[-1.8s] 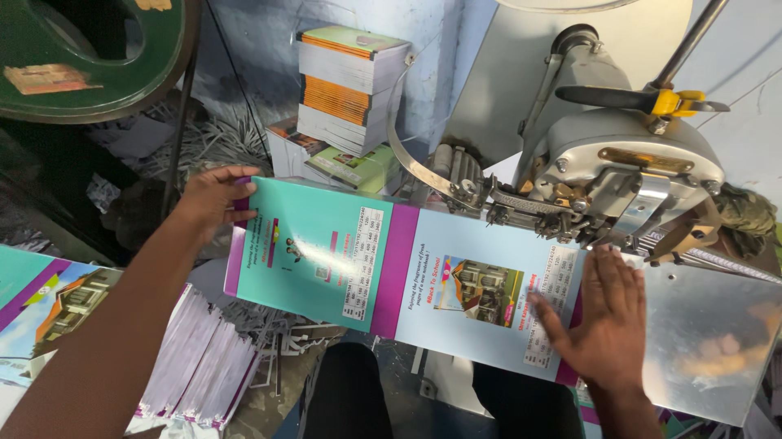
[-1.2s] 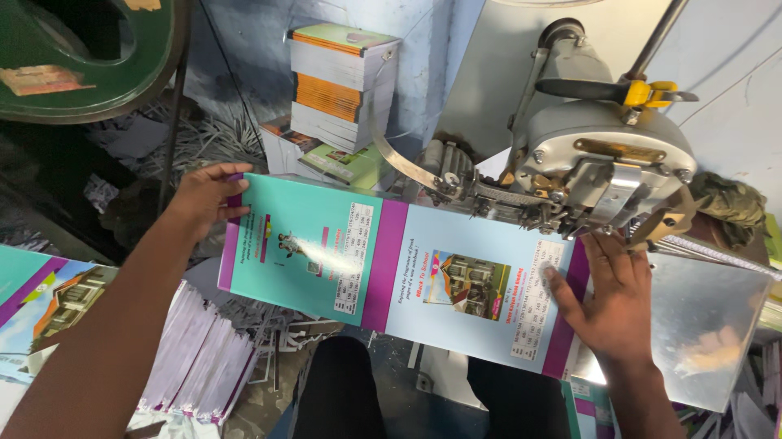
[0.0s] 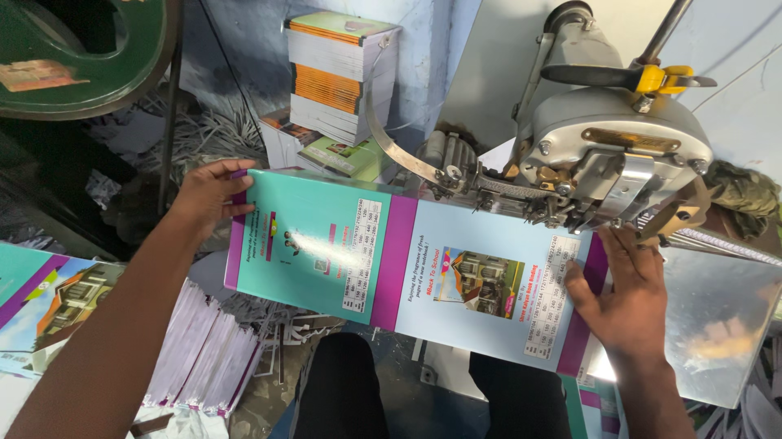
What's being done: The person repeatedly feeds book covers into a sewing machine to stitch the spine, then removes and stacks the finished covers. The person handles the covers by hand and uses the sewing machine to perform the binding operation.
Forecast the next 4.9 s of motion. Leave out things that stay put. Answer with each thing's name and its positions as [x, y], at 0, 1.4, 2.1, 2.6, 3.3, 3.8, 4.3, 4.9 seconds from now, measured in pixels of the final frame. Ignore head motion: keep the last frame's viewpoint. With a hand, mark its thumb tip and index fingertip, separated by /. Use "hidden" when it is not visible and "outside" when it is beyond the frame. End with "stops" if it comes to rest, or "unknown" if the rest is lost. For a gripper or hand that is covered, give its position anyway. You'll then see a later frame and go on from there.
teal and blue notebook with purple bands: [393, 263] [447, 274] [458, 275] [486, 280] [508, 286] [514, 288] [551, 296] [585, 300]
left hand: [248, 180]/[252, 167] [296, 192]/[296, 169] [305, 192]/[305, 169] [330, 198]/[329, 176] [350, 202]/[348, 180] [350, 212]/[341, 191] [378, 228]/[381, 207] [406, 234]/[412, 213]
right hand: [572, 271]/[605, 232] [621, 275]/[641, 244] [597, 260]/[634, 235] [582, 263]/[596, 227] [611, 268]/[624, 234] [616, 268]/[632, 238] [574, 261]/[587, 224] [604, 266]/[616, 232]

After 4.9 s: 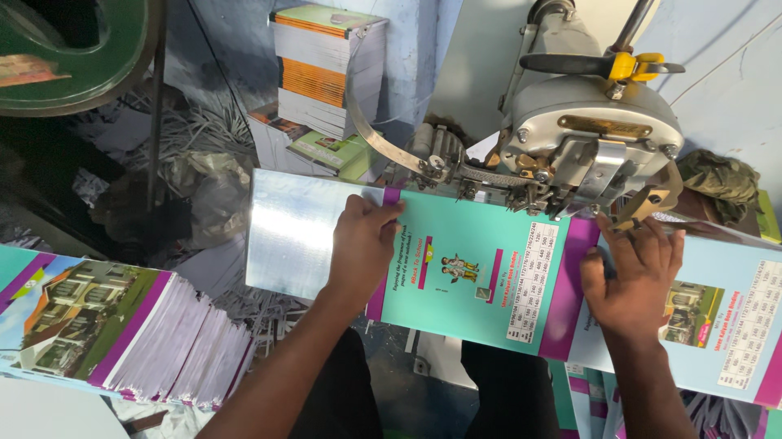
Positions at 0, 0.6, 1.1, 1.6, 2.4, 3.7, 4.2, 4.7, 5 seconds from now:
teal and blue notebook with purple bands: [569, 289] [573, 292] [601, 295] [630, 297] [648, 299] [732, 307] [732, 316] [742, 317] [758, 325]
left hand: [394, 226]/[400, 205] [399, 227]/[405, 205] [423, 232]/[434, 213] [451, 237]/[462, 217] [466, 242]/[477, 219] [515, 269]/[523, 234] [518, 271]/[522, 235] [525, 269]/[533, 235] [538, 265]/[553, 236]
right hand: [588, 256]/[601, 223] [592, 257]/[607, 219] [560, 251]/[572, 215] [584, 254]/[596, 219] [587, 252]/[613, 227] [587, 257]/[600, 218] [611, 269]/[625, 225] [729, 307]/[706, 239] [739, 294]/[732, 248]

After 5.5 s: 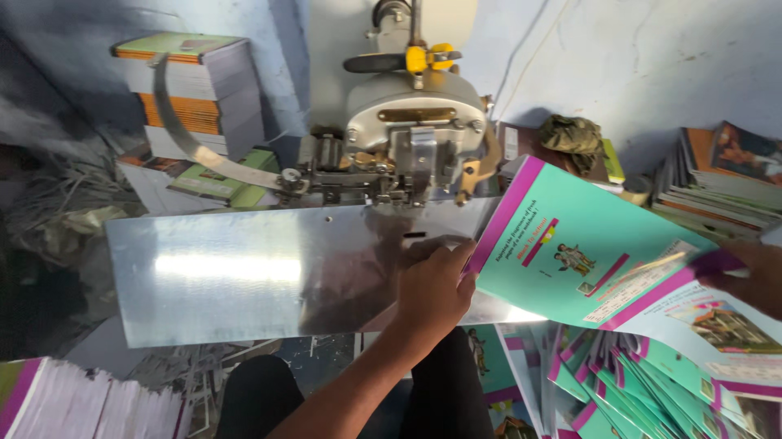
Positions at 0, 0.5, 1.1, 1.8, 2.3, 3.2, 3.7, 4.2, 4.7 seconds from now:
teal and blue notebook with purple bands: [660, 290] [768, 336] outside [712, 353] [699, 349] [699, 349] [699, 349] [699, 349] hidden
left hand: [475, 275]/[474, 242] [509, 292]/[512, 252] [521, 302]/[528, 263] [522, 305]/[529, 264] [508, 294]/[507, 258] [374, 275]/[370, 244] [304, 279]/[292, 253] [227, 298]/[234, 275] [148, 332]/[158, 309]
right hand: [699, 278]/[695, 264] [775, 377]/[775, 349] outside [704, 394]/[719, 371] [702, 343]/[714, 331] [485, 262]/[498, 218] [403, 266]/[400, 236] [310, 275]/[300, 247] [242, 259]/[218, 222]

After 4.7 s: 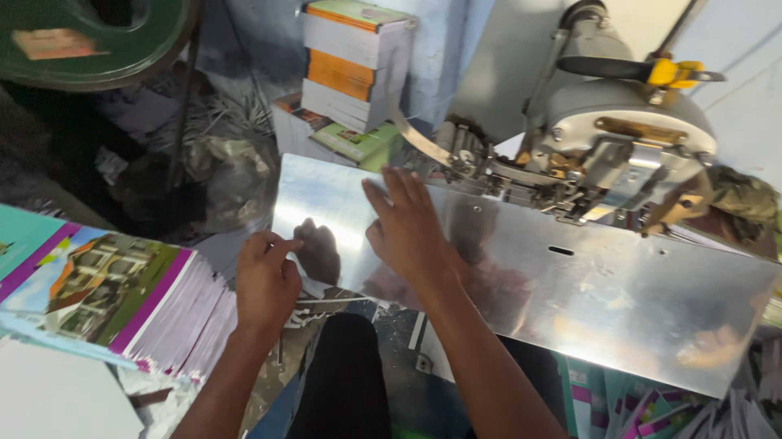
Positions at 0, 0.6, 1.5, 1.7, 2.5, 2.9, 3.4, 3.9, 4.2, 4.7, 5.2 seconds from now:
teal and blue notebook with purple bands: [34, 263] [34, 263] [34, 263] [26, 271] [29, 280] [55, 294] [57, 306] [73, 313] [59, 315] [67, 311] [63, 308]
left hand: [285, 261]/[298, 244] [133, 311]/[118, 299] [114, 328]/[103, 341] [122, 331]/[74, 355] [119, 347]/[112, 350] [151, 368]/[148, 360] [179, 372]/[170, 365] [171, 388]/[140, 384] [181, 318]/[172, 275] [205, 287]/[206, 264] [205, 287]/[208, 275]
right hand: [378, 222]/[370, 183] [352, 219]/[355, 183] [350, 220]/[355, 184] [351, 219]/[355, 185] [352, 218]/[356, 184] [263, 286]/[270, 259] [218, 338]/[238, 333] [229, 349]/[233, 334] [228, 348]/[231, 330] [238, 343]/[239, 326] [223, 337]/[238, 287]

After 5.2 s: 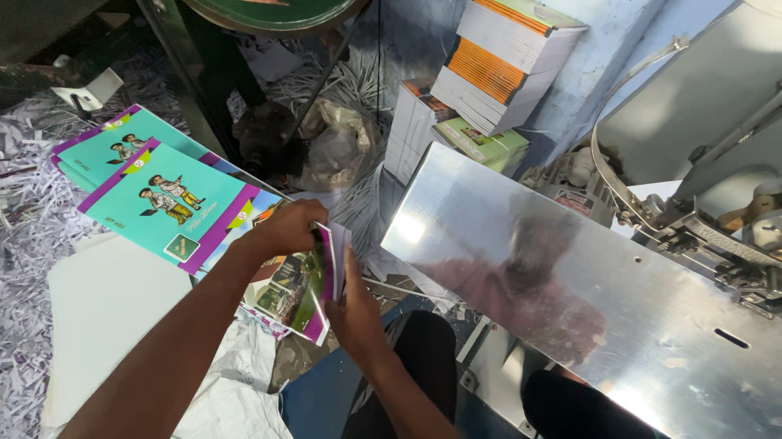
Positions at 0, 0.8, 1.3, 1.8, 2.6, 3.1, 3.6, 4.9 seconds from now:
teal and blue notebook with purple bands: [219, 228] [236, 219] [302, 232] [363, 244] [392, 252] [384, 258] [377, 241] [340, 225]
left hand: [312, 241]/[318, 231] [335, 215]/[334, 202] [399, 229]/[395, 209] [330, 197]/[336, 176] [276, 155]/[268, 173] [257, 231]/[256, 250] [166, 233]/[174, 215] [181, 144]/[170, 124]
right hand: [327, 295]/[350, 253] [342, 288]/[342, 288] [433, 291]/[434, 281] [525, 315]/[523, 308] [562, 329]/[558, 312] [551, 316]/[549, 303] [561, 302]/[553, 289] [601, 297]/[568, 288]

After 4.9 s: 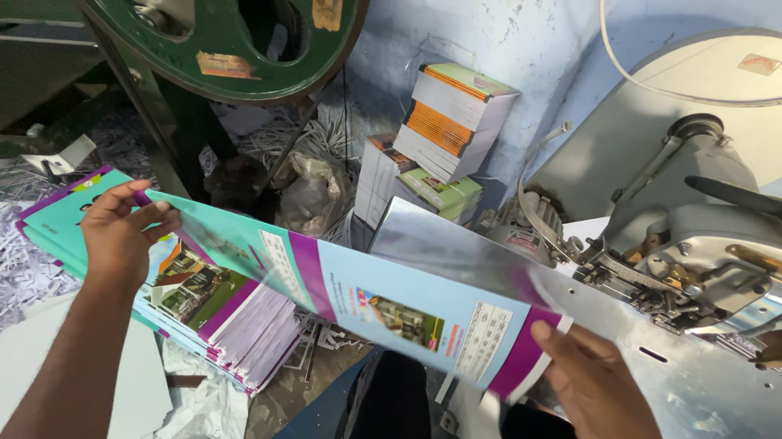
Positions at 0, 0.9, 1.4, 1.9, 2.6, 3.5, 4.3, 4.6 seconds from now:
teal and blue notebook with purple bands: [310, 276] [283, 206] [323, 225] [361, 238] [414, 269] [469, 295] [480, 302] [479, 302]
left hand: [158, 205]/[148, 187] [125, 132]/[109, 112] [191, 132]/[184, 115] [255, 140]/[253, 122] [311, 166]/[316, 158] [352, 184]/[359, 175] [362, 190]/[368, 180] [361, 190]/[367, 179]
right hand: [546, 329]/[520, 323] [490, 306]/[480, 286] [510, 285]/[501, 263] [529, 291]/[524, 286] [588, 324]/[601, 352] [662, 361]/[711, 338] [680, 371]/[709, 333] [679, 369]/[713, 333]

